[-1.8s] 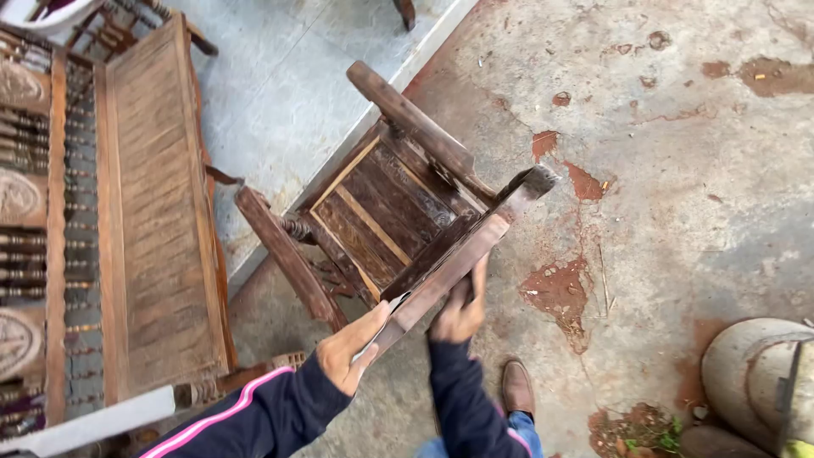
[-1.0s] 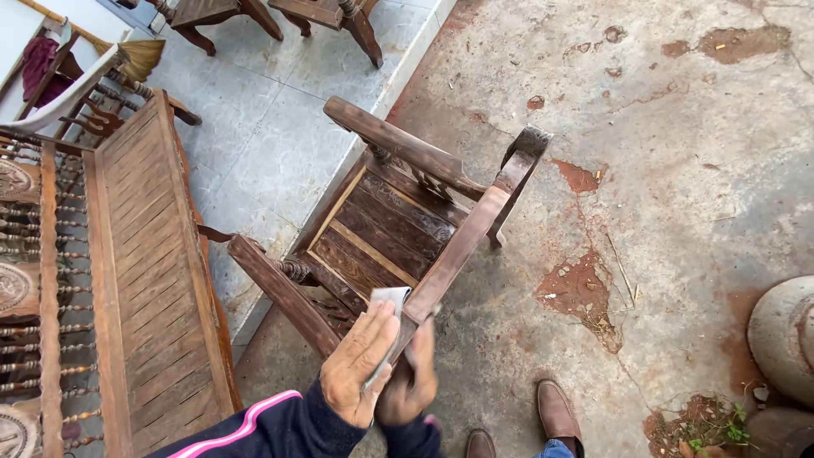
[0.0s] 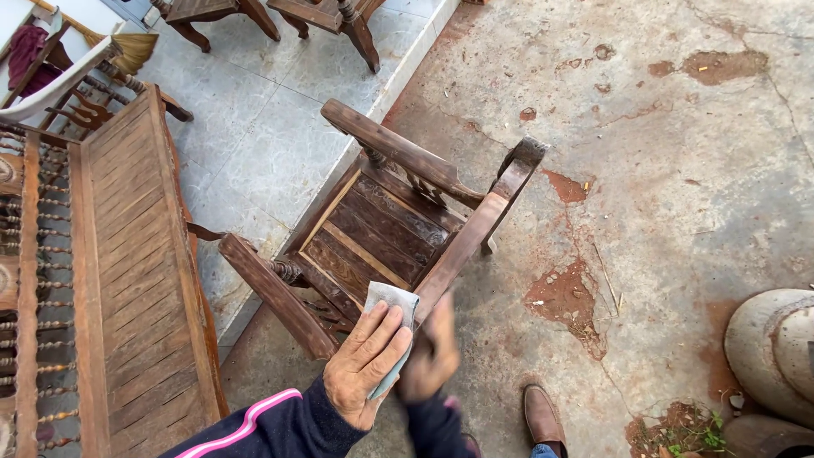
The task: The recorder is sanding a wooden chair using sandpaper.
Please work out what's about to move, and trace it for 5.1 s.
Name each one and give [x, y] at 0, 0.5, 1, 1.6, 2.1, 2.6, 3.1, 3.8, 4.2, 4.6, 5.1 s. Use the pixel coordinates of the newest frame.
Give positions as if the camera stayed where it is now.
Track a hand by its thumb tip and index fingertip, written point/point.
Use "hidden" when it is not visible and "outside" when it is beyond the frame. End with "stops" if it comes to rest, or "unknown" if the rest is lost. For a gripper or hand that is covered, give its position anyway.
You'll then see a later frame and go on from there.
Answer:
folded gray-blue sandpaper sheet: [388, 323] [407, 287] [411, 290] [412, 290] [399, 314] [395, 319] [399, 310] [400, 300] [369, 346] [376, 352] [376, 355]
folded gray-blue sandpaper sheet: [425, 337] [437, 318] [452, 309] [496, 246] [531, 196] [516, 220] [487, 267] [447, 322] [382, 384] [389, 396] [374, 419]
left hand: [395, 369]/[405, 332] [413, 330]/[423, 293] [414, 329]/[424, 290] [411, 332]/[423, 293] [402, 361]/[410, 320] [399, 369]/[409, 330] [403, 360]/[411, 321] [395, 340]/[401, 303] [362, 364]/[368, 330] [369, 371]/[371, 338] [367, 374]/[369, 344]
right hand: [426, 324]/[441, 294] [430, 300]/[452, 271] [442, 290]/[465, 260] [485, 237]/[490, 216] [523, 192]/[528, 172] [507, 216]/[510, 199] [480, 257]/[494, 227] [438, 312]/[454, 285] [377, 393]/[384, 367] [386, 385]/[400, 357] [368, 415]/[378, 391]

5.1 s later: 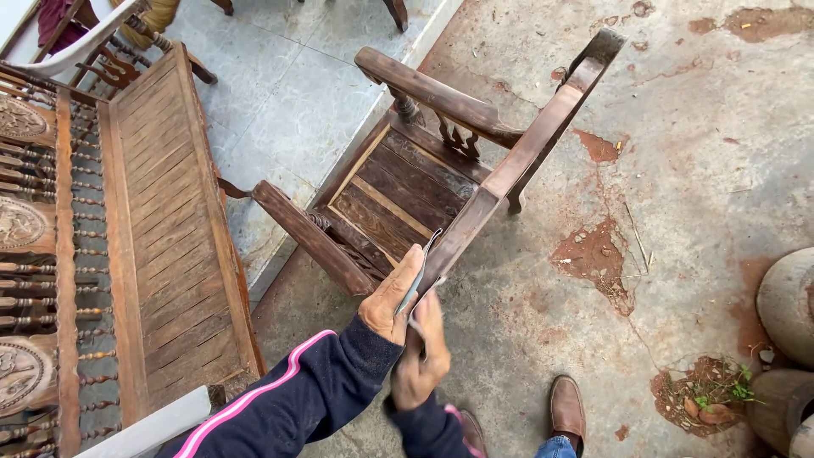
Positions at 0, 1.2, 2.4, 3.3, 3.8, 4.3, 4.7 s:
folded gray-blue sandpaper sheet: [420, 268] [418, 266] [417, 270] [395, 273] [411, 250] [396, 273] [387, 289]
folded gray-blue sandpaper sheet: [420, 324] [470, 258] [468, 269] [479, 221] [458, 249] [434, 292] [470, 253]
left hand: [410, 290]/[416, 255] [411, 288]/[415, 250] [407, 290]/[415, 251] [381, 293]/[384, 265] [400, 267]/[402, 239] [391, 284]/[393, 256] [378, 300]/[382, 271]
right hand: [413, 323]/[424, 298] [466, 247]/[478, 220] [467, 256]/[478, 228] [470, 230]/[484, 199] [453, 237]/[464, 211] [432, 287]/[442, 253] [462, 246]/[478, 215]

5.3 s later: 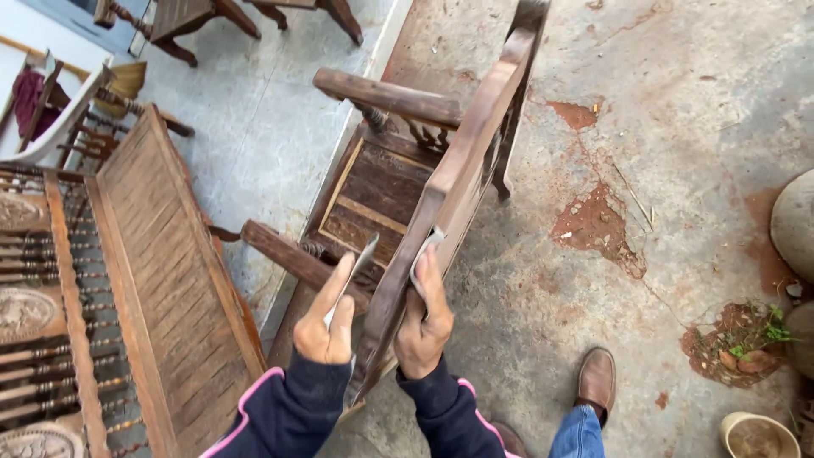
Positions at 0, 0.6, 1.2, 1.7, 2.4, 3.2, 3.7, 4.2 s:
folded gray-blue sandpaper sheet: [354, 274] [403, 227] [376, 254] [378, 240] [383, 249] [387, 239] [387, 237] [390, 232]
folded gray-blue sandpaper sheet: [424, 265] [461, 217] [471, 192] [466, 186] [460, 208] [445, 247] [440, 267] [430, 292]
left hand: [350, 301]/[348, 264] [395, 248]/[399, 213] [370, 287]/[372, 251] [372, 270]/[373, 237] [378, 278]/[376, 242] [381, 271]/[381, 235] [380, 269]/[379, 232] [385, 264]/[385, 223]
right hand: [422, 288]/[428, 255] [456, 222]/[459, 206] [460, 203]/[462, 189] [461, 187]/[459, 179] [452, 219]/[455, 197] [440, 243]/[444, 224] [433, 262]/[436, 246] [421, 284]/[424, 273]

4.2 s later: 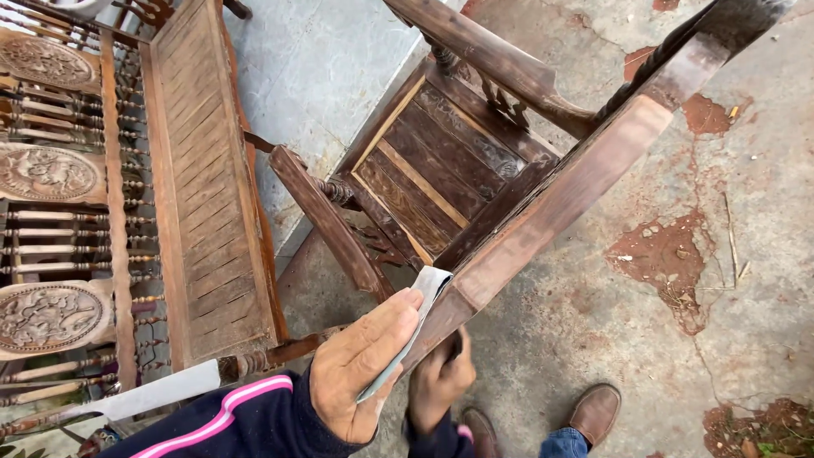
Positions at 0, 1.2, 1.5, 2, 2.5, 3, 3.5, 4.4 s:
folded gray-blue sandpaper sheet: [416, 321] [419, 353] [398, 387] [394, 386] [395, 378] [387, 399] [498, 275] [570, 220]
folded gray-blue sandpaper sheet: [455, 345] [487, 349] [583, 278] [663, 188] [683, 207] [629, 257] [615, 251] [650, 258]
left hand: [397, 361]/[411, 315] [401, 396]/[413, 348] [384, 428]/[394, 382] [388, 435]/[400, 392] [385, 434]/[399, 391] [379, 438]/[390, 405] [534, 325]/[559, 274] [604, 269]/[630, 220]
right hand: [446, 331]/[454, 317] [479, 340]/[467, 325] [584, 269]/[562, 241] [642, 197]/[610, 208] [673, 205]/[634, 195] [628, 246]/[601, 229] [606, 255]/[585, 247] [641, 273]/[632, 272]

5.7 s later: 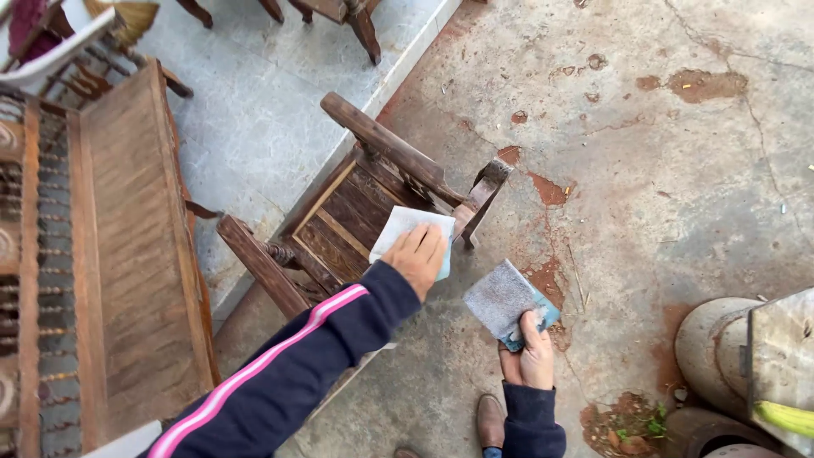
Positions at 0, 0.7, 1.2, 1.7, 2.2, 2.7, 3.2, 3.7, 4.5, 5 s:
folded gray-blue sandpaper sheet: [413, 242] [424, 225] [415, 239] [376, 266] [317, 331] [325, 339] [320, 339] [318, 343] [321, 339] [322, 337]
folded gray-blue sandpaper sheet: [509, 304] [506, 314] [512, 316] [525, 287] [396, 256] [417, 225] [419, 233] [415, 245] [361, 296] [385, 270]
left hand: [432, 261]/[441, 235] [446, 234]/[441, 227] [440, 250]/[433, 238] [392, 286]/[398, 258] [321, 351]/[315, 321] [317, 354]/[316, 325] stops
right hand: [530, 315]/[522, 303] [524, 328]/[518, 315] [528, 331]/[523, 320] [533, 302]/[529, 293] [392, 266]/[388, 255] [423, 252]/[406, 235] [418, 260]/[406, 242] [418, 275]/[403, 251] [366, 326]/[349, 305] [405, 289]/[374, 276]

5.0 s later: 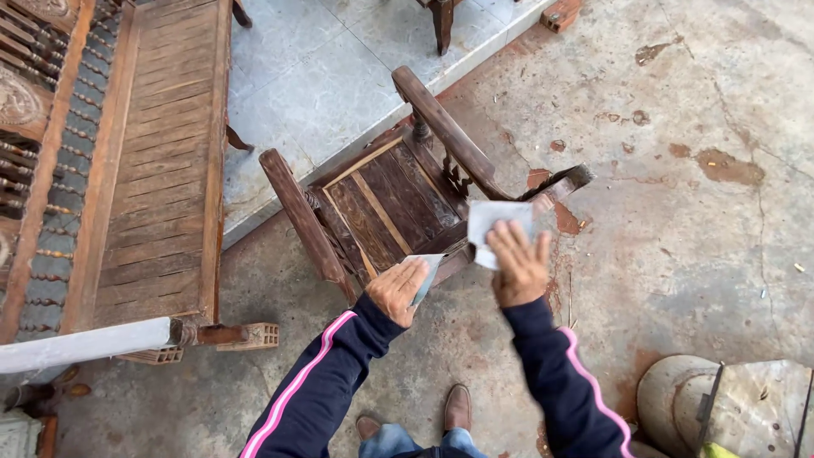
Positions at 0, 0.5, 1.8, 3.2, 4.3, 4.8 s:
folded gray-blue sandpaper sheet: [422, 275] [421, 277] [474, 234] [457, 234] [459, 237] [485, 217]
folded gray-blue sandpaper sheet: [500, 230] [481, 247] [542, 166] [540, 165] [544, 161] [544, 157]
left hand: [410, 291]/[422, 265] [413, 294]/[424, 265] [507, 229]/[483, 214] [485, 241]/[471, 226] [493, 243]/[474, 224] [518, 218]/[499, 202]
right hand: [511, 252]/[490, 232] [479, 276]/[469, 253] [543, 188]/[534, 173] [545, 188]/[536, 171] [548, 184]/[539, 168] [549, 181]/[540, 165]

